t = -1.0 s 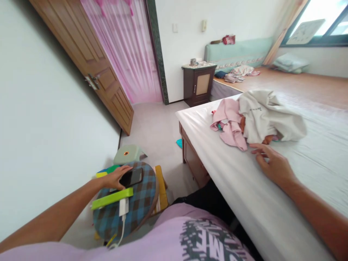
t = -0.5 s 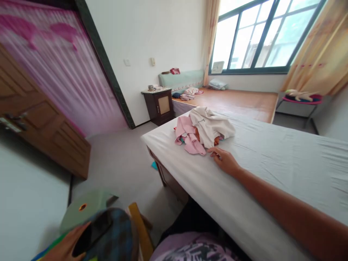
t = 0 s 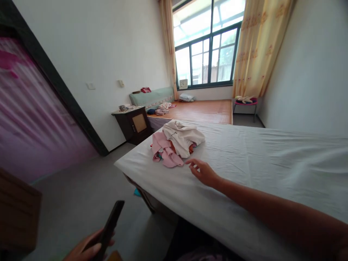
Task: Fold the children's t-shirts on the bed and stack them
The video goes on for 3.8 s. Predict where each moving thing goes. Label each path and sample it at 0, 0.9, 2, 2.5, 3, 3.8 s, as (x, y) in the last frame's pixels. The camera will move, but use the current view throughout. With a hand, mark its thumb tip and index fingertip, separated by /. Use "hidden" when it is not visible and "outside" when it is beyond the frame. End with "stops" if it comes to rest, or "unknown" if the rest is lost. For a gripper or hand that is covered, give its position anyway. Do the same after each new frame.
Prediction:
black smartphone: (110, 228) (242, 160) (227, 147) (227, 146) (232, 150) (230, 153)
left hand: (111, 227)/(125, 214) (235, 150)/(253, 160) (221, 142)/(235, 145) (220, 141)/(239, 150) (224, 146)/(239, 152) (223, 148)/(238, 155)
right hand: (191, 168)/(186, 164) (259, 137)/(244, 136) (239, 158)/(234, 146) (230, 166)/(239, 144) (243, 151)/(235, 150) (240, 151)/(233, 153)

